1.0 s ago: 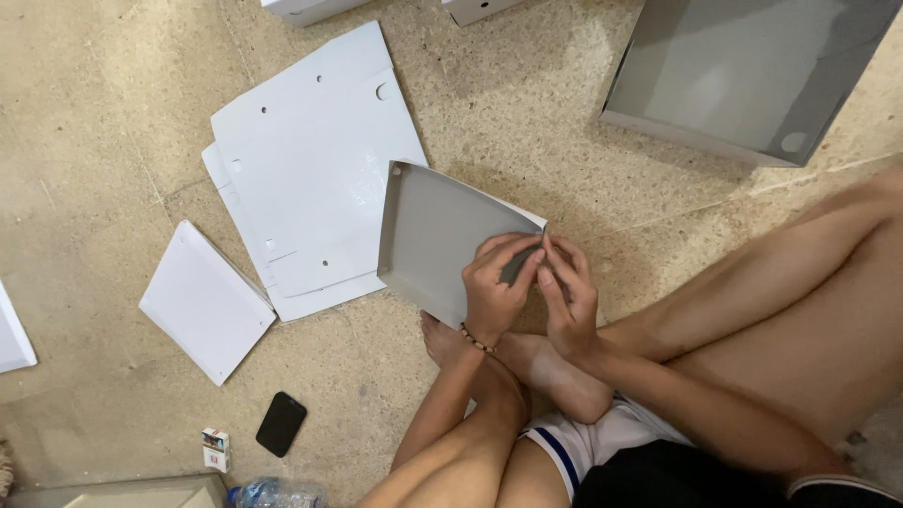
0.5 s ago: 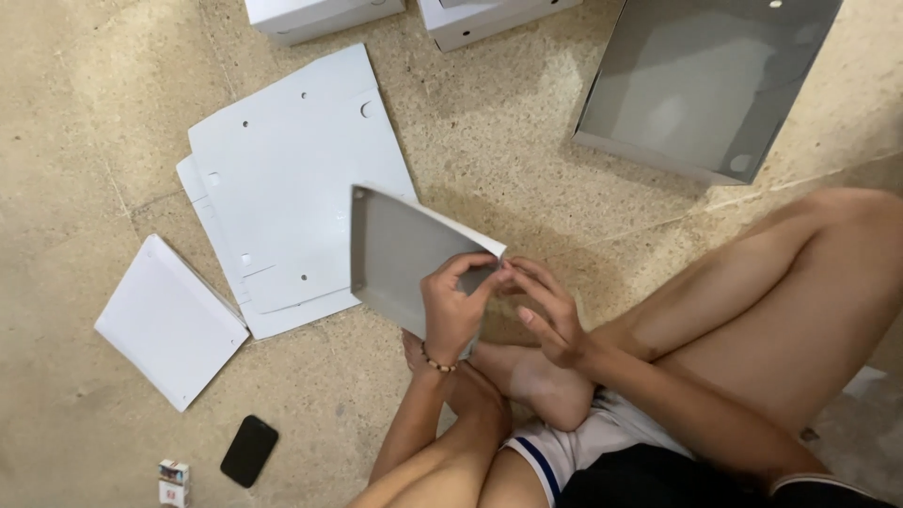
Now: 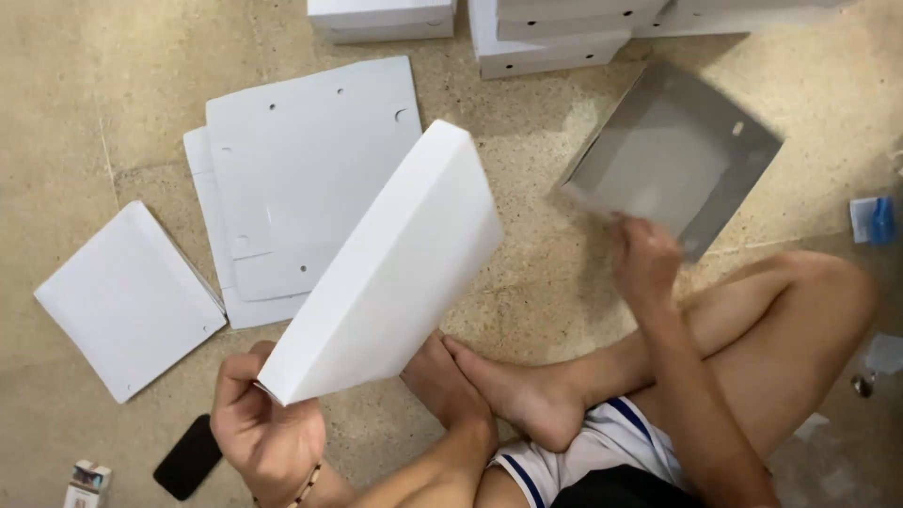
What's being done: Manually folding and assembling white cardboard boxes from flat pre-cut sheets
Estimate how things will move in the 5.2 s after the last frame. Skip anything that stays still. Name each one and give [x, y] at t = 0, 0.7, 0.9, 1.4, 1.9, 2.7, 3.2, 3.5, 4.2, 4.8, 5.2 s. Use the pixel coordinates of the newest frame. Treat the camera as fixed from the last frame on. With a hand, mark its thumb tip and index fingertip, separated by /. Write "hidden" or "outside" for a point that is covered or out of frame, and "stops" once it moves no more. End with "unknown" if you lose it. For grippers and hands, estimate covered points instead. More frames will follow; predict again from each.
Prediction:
white cardboard box lid: [388, 268] [481, 367] [538, 302] [534, 257] [527, 268] [522, 256] [526, 254] [526, 251] [524, 252] [530, 247] [531, 246]
cardboard box base with grey interior: [674, 159] [501, 265] [501, 265] [501, 265] hidden hidden hidden hidden hidden hidden hidden
left hand: [300, 388]/[276, 365] [488, 277]/[500, 290] [442, 257]/[447, 228] [463, 342]/[450, 310] [490, 336]/[470, 306] [491, 334]/[478, 330] [488, 329]/[475, 320] [488, 329]/[477, 319] [488, 334]/[478, 318] [486, 330]/[476, 310] [489, 330]/[477, 310]
right hand: [620, 228]/[617, 214] [574, 365]/[575, 279] [607, 306]/[614, 273] [621, 232]/[615, 219] [591, 248]/[614, 220] [622, 285]/[623, 285] [629, 291]/[628, 285] [633, 290]/[629, 284] [627, 300]/[617, 291] [631, 296]/[622, 286] [635, 293]/[625, 286]

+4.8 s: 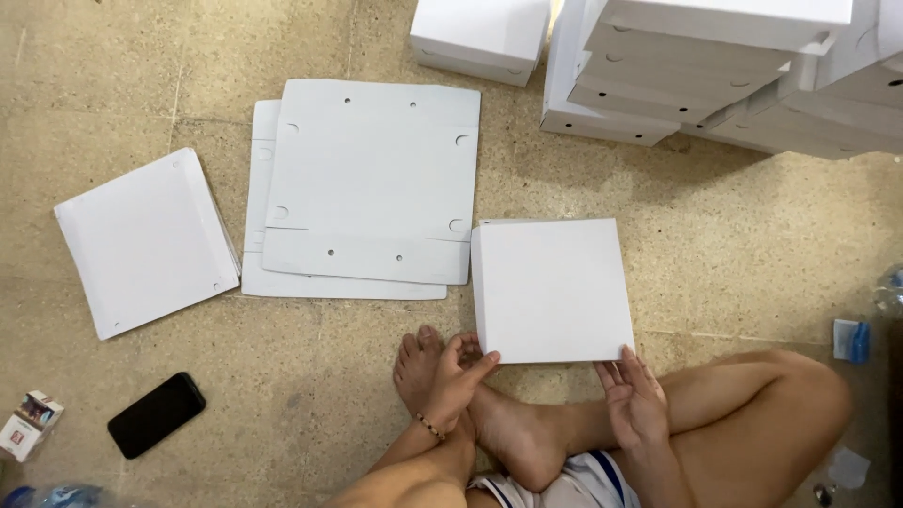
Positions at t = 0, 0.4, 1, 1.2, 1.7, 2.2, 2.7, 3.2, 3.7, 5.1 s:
white cardboard box lid: [553, 291] [552, 291] [558, 288] [557, 289] [548, 279] [544, 281] [564, 296] [567, 348] [562, 339] [559, 306]
cardboard box base with grey interior: hidden hidden hidden hidden hidden hidden hidden [571, 301] [588, 263] hidden
left hand: [495, 359]/[485, 339] [497, 360]/[485, 340] [511, 355]/[485, 346] [512, 355]/[485, 345] [534, 302]/[499, 247] [527, 279]/[536, 231] [540, 295]/[484, 237] [518, 353]/[482, 263] [529, 300]/[489, 251] [509, 286]/[487, 253]
right hand: [630, 358]/[621, 348] [632, 357]/[622, 350] [637, 357]/[635, 347] [636, 354]/[633, 344] [599, 297]/[640, 256] [531, 272]/[535, 233] [608, 319]/[627, 279] [607, 377]/[639, 280] [641, 319]/[654, 278] [606, 324]/[629, 295]

